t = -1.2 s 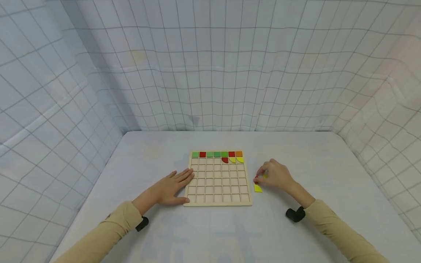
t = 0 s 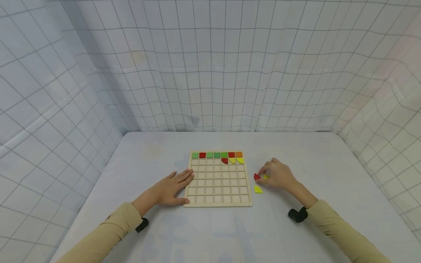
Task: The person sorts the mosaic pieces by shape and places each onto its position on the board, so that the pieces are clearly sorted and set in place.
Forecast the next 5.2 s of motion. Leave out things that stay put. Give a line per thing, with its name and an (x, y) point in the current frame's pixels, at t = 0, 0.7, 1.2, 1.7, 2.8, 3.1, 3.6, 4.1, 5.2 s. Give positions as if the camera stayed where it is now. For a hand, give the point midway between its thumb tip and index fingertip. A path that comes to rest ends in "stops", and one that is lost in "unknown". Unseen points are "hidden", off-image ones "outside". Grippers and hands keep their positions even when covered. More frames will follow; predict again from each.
red quarter-circle mosaic piece: (257, 177) (257, 176) (254, 172) (247, 168) (230, 161) (226, 160) (222, 159) (219, 160) (218, 160)
right hand: (251, 179) (252, 179) (250, 174) (242, 169) (224, 163) (221, 161) (217, 161) (214, 161) (213, 161)

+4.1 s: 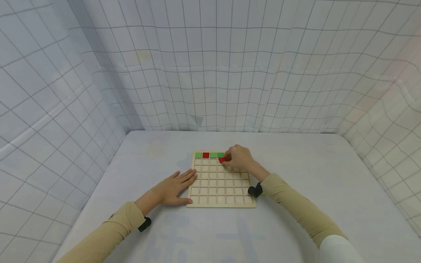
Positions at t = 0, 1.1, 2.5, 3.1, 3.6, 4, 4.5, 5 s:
right hand: (217, 161) (216, 161) (234, 165) (249, 168) (258, 172) (257, 177) (254, 184) (255, 189)

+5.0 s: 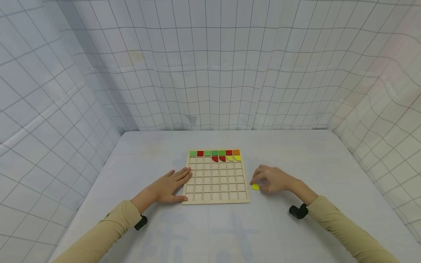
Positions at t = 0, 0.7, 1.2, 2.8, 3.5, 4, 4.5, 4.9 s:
yellow quarter-circle mosaic piece: (255, 186) (256, 188) (256, 187) (241, 171) (227, 164) (218, 160) (210, 158) (208, 159)
right hand: (249, 186) (248, 188) (250, 188) (236, 171) (222, 165) (214, 163) (205, 160) (203, 160)

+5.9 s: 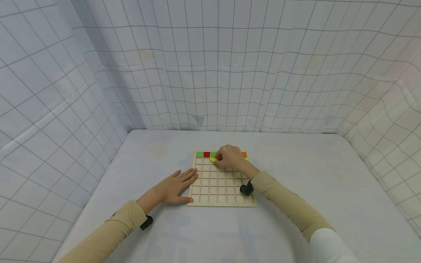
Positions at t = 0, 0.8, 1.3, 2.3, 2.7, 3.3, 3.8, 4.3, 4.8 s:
right hand: (208, 161) (208, 160) (214, 159) (243, 157) (253, 162) (264, 170) (265, 176) (264, 180) (260, 180)

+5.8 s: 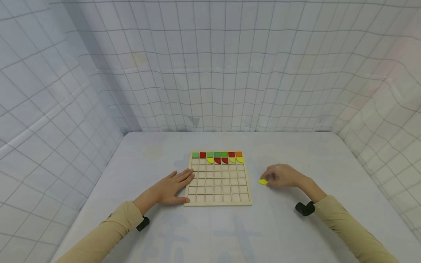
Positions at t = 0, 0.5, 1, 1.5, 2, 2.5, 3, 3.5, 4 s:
yellow quarter-circle mosaic piece: (263, 182) (263, 181) (258, 174) (248, 167) (235, 161) (222, 158) (211, 158) (204, 160) (202, 161)
right hand: (257, 182) (258, 183) (253, 175) (242, 168) (230, 162) (217, 159) (207, 159) (200, 161) (197, 162)

